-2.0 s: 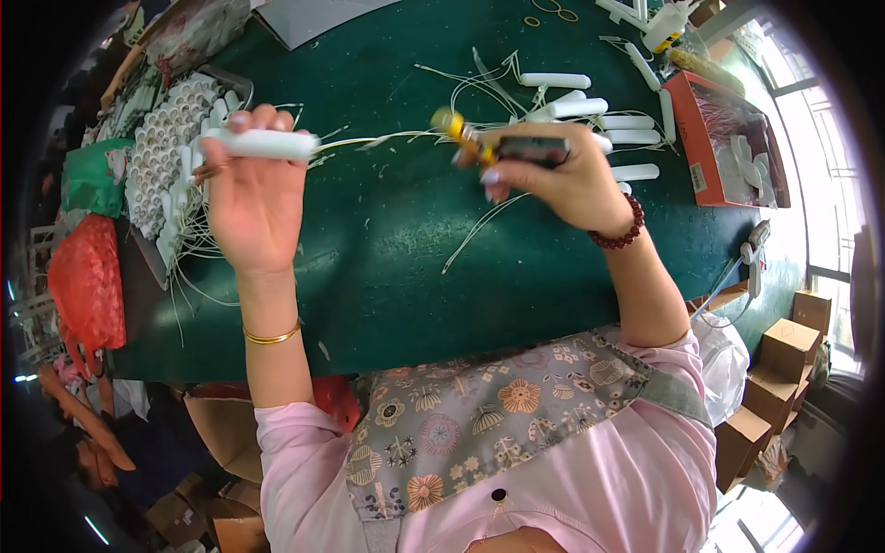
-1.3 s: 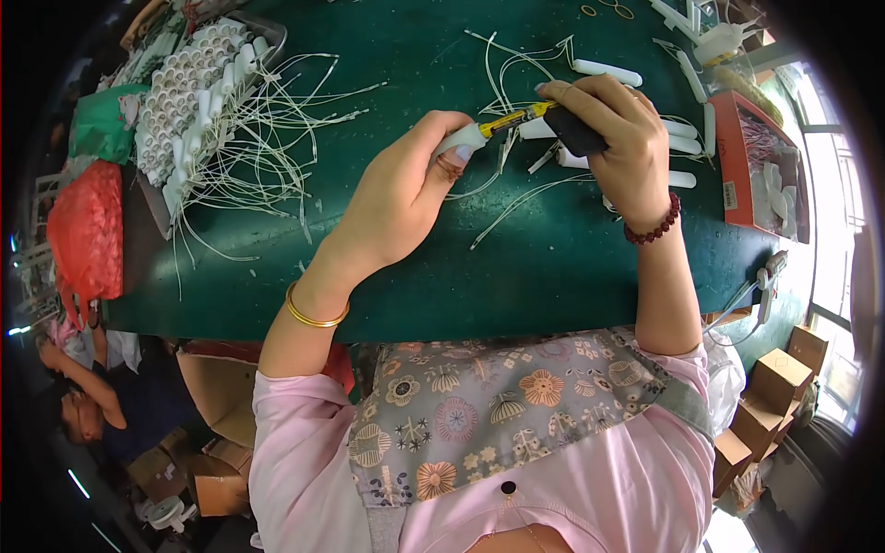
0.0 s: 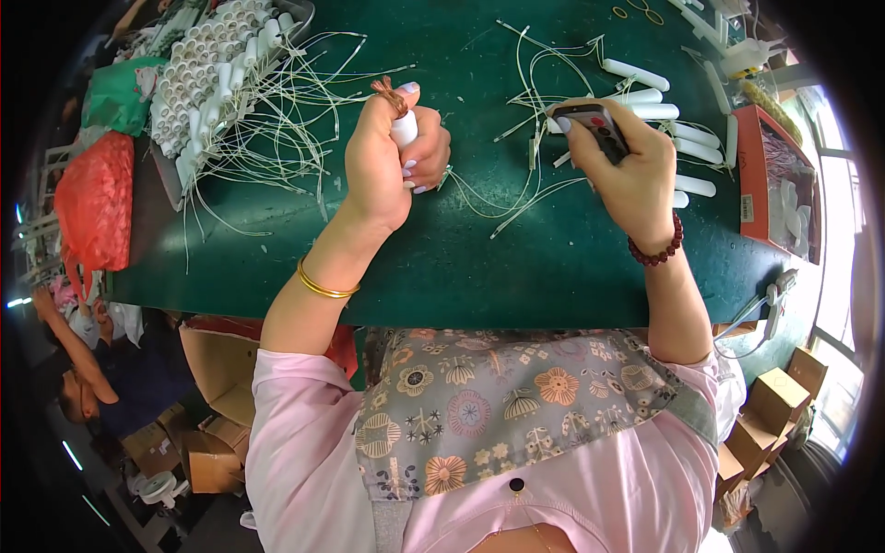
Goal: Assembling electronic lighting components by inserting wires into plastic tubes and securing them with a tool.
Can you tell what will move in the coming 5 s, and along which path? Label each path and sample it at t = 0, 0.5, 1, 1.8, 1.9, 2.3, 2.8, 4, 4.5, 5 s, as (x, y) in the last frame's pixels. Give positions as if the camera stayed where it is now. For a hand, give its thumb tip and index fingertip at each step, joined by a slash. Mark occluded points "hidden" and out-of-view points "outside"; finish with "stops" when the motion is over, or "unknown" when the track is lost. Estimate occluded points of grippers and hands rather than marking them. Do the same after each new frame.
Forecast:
small black remote control: (595, 129) (583, 136) (559, 157) (531, 190) (530, 193) (581, 138) (557, 190) (628, 240) (600, 126) (533, 240)
yellow battery stick: hidden hidden (508, 144) (478, 204) (478, 206) (515, 125) (489, 186) (558, 285) (536, 106) (475, 261)
white plastic tube with wires: (404, 129) (433, 135) (463, 143) (317, 69) (324, 79) (395, 122) (386, 106) (357, 89) (394, 94) (309, 51)
white plastic tube with wires: (555, 126) hidden hidden (497, 168) (500, 169) (520, 107) (522, 129) (542, 163) (561, 96) (484, 184)
left hand: (402, 84)/(392, 160) (472, 198)/(493, 174) (432, 152)/(458, 124) (295, 40)/(340, 24) (312, 53)/(347, 41) (431, 141)/(423, 136) (464, 125)/(410, 132) (414, 94)/(384, 106) (397, 63)/(422, 88) (286, 35)/(332, 27)
right hand: (569, 121)/(559, 105) (536, 196)/(522, 123) (555, 155)/(549, 134) (535, 185)/(519, 171) (535, 187)/(517, 174) (547, 155)/(539, 125) (550, 173)/(535, 144) (570, 206)/(561, 176) (589, 123)/(582, 103) (510, 269)/(492, 247)

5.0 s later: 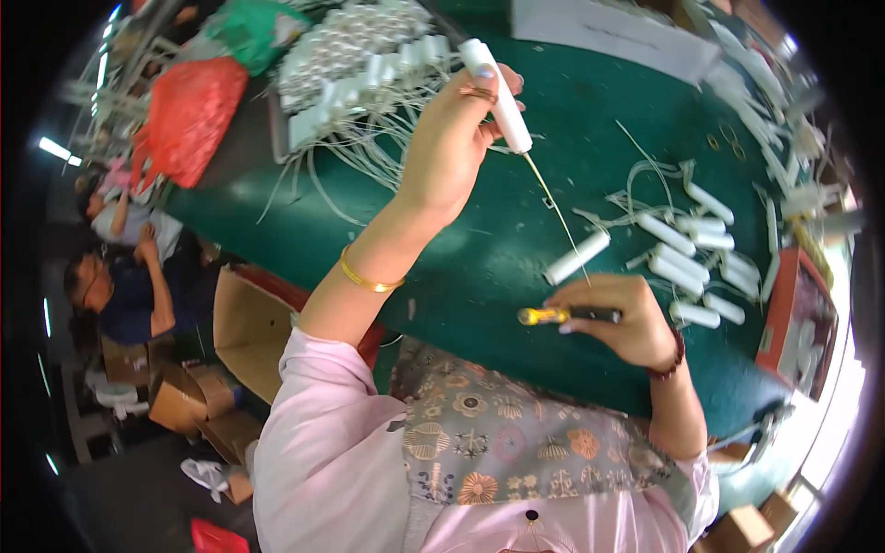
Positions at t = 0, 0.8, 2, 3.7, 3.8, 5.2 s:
small black remote control: (595, 315) (669, 272) (677, 235) (649, 236) (656, 235) (584, 300)
yellow battery stick: (543, 317) (643, 250) (631, 204) hidden hidden (536, 289)
white plastic tube with wires: (577, 257) (577, 257) (581, 208) (562, 196) (575, 214) (517, 108)
left hand: (488, 75)/(519, 86) (419, 24)/(402, 31) (596, 223)/(594, 202) (584, 186)/(550, 209) (583, 217)/(557, 227) (506, 95)/(521, 72)
right hand: (568, 332)/(561, 310) (626, 275)/(620, 259) (670, 224)/(669, 200) (622, 232)/(612, 212) (625, 231)/(612, 213) (553, 324)/(548, 309)

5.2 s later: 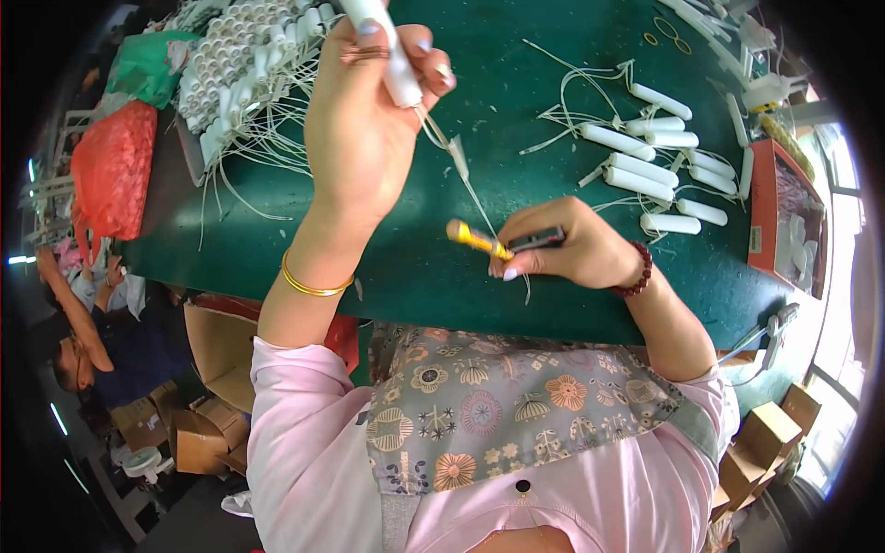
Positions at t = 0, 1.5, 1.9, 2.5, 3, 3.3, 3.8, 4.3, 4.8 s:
small black remote control: (536, 239) (534, 277) (659, 144) (608, 158) (584, 159) (529, 201) (535, 211) (578, 164) (621, 176)
yellow battery stick: (478, 241) (475, 300) (601, 120) (582, 133) hidden hidden hidden hidden (572, 160)
white plastic tube with wires: (617, 141) (633, 141) (514, 115) (557, 140) (474, 131) (454, 119) (463, 120) (555, 170) (638, 140)
left hand: (373, 41)/(390, 12) (580, 143)/(597, 128) (472, 148)/(478, 118) (524, 166)/(531, 137) (460, 77)/(452, 147) (440, 79)/(426, 145) (443, 80)/(430, 145) (496, 173)/(504, 159) (478, 96)/(522, 71)
right hand: (507, 275)/(499, 259) (523, 307)/(503, 287) (640, 138)/(637, 118) (623, 151)/(600, 114) (574, 164)/(563, 137) (536, 209)/(517, 183) (526, 212)/(516, 193) (538, 197)/(538, 146) (574, 196)/(571, 175)

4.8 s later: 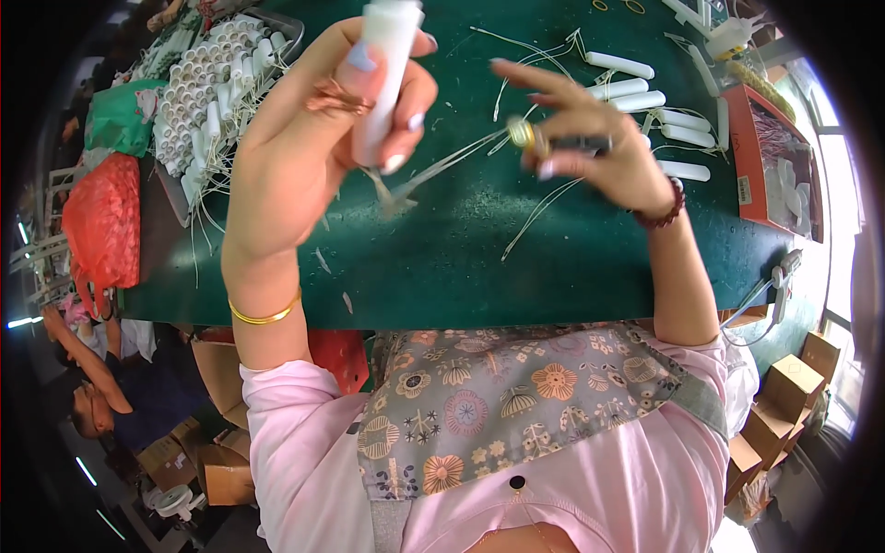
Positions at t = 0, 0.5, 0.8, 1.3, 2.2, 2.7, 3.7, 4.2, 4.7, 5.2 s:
small black remote control: (581, 144) (508, 234) (509, 277) (523, 270) (679, 155) (656, 111) (560, 153) (618, 129) (534, 145) (573, 129)
yellow battery stick: (527, 137) (458, 247) (470, 307) (470, 310) (660, 151) (645, 73) (506, 148) (608, 81) (497, 119) (554, 110)
white plastic tube with wires: (383, 80) (353, 59) (241, 55) hidden hidden hidden hidden hidden hidden hidden
white plastic tube with wires: (611, 136) (611, 136) (611, 136) (611, 136) (422, 64) (382, 91) (397, 89) (382, 115) (425, 143) (428, 137)
white plastic tube with wires: (610, 152) (610, 152) (610, 152) (610, 152) (544, 125) (480, 152) (462, 184) (463, 186) (504, 218) (504, 193)
white plastic tube with wires: (650, 186) (650, 186) (650, 186) (650, 186) (582, 123) (557, 145) (545, 157) stops
left hand: (394, 93)/(438, 58) (325, 45)/(339, 28) (233, 37)/(244, 34) (491, 73)/(494, 68) (385, 76)/(383, 47) (294, 80)/(341, 35) (356, 58)/(374, 55) (334, 75)/(349, 105) (372, 76)/(395, 130) (377, 80)/(403, 128)
right hand: (536, 174)/(530, 153) (485, 274)/(467, 255) (500, 315)/(484, 304) (511, 315)/(491, 300) (649, 216)/(610, 216) (613, 121)/(575, 117) (526, 192)/(503, 174) (576, 151)/(541, 137) (492, 168)/(490, 161) (516, 142)/(517, 127)

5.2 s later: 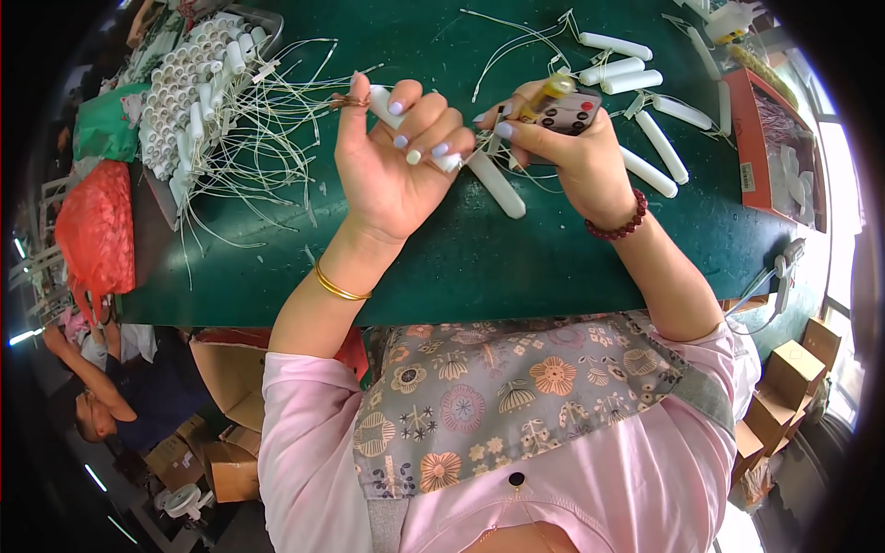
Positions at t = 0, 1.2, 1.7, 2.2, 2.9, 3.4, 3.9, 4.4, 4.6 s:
small black remote control: (568, 115) (675, 65) (617, 98) (499, 105) (560, 130) (551, 129) (535, 152) (537, 145) (535, 153)
yellow battery stick: (548, 94) (617, 35) (541, 89) hidden hidden hidden hidden hidden hidden
white plastic tube with wires: (412, 129) (447, 112) (470, 117) (441, 100) (301, 109) (351, 101) (483, 168) (457, 147) (472, 151)
white plastic tube with wires: (496, 184) (549, 78) stops
left hand: (356, 71)/(385, 120) (462, 131)/(472, 113) (474, 136)/(477, 95) (457, 115)/(449, 93) (283, 80)/(308, 135) (352, 73)/(372, 106) (448, 179)/(468, 152) (428, 154)/(461, 134) (449, 161)/(482, 137)
right hand: (508, 129)/(508, 114) (645, 62)/(636, 42) (610, 83)/(582, 56) (504, 90)/(458, 46) (553, 106)/(519, 102) (515, 143)/(497, 112) (500, 189)/(492, 138) (503, 193)/(491, 133) (504, 182)/(500, 137)

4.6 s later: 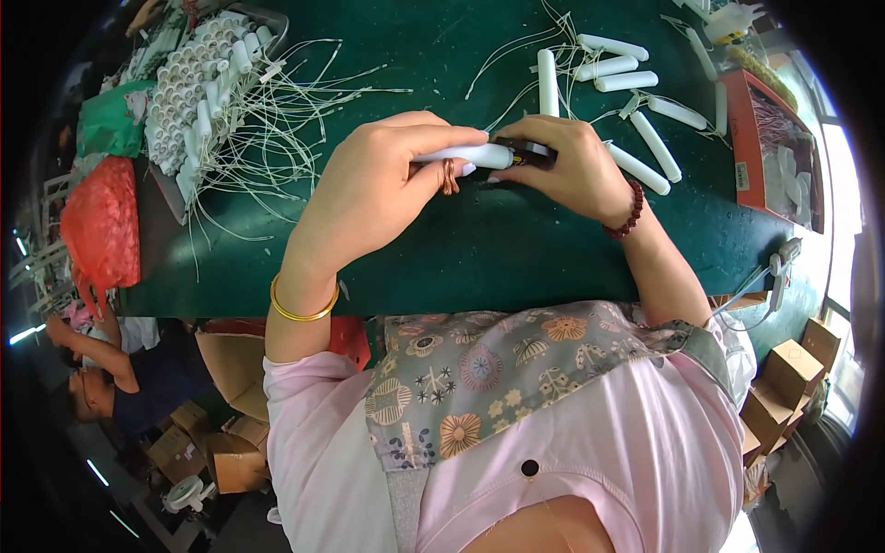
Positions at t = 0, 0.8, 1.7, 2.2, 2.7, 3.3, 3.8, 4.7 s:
small black remote control: (531, 153) (629, 108) (479, 236) (484, 238) (482, 230) (491, 256) (625, 131) (597, 97)
yellow battery stick: hidden (566, 97) (438, 262) (435, 264) (433, 254) (436, 293) (554, 126) (526, 87)
white plastic tube with wires: (470, 155) (395, 104) (206, 62) (228, 76) hidden hidden hidden hidden
white plastic tube with wires: (548, 83) (548, 83) (548, 83) (548, 83) (548, 83) (549, 83) (409, 51) (456, 111)
left hand: (449, 163)/(480, 140) (397, 140)/(416, 126) (218, 52)/(219, 47) (215, 71)/(228, 50) (234, 81)/(247, 57) (558, 90)/(528, 59) (422, 63)/(411, 37) (461, 125)/(458, 95)
right hand: (501, 181)/(498, 138) (587, 130)/(579, 105) (469, 269)/(437, 236) (474, 267)/(436, 229) (475, 262)/(447, 234) (484, 282)/(466, 269) (572, 146)/(553, 121) (571, 95)/(562, 69)

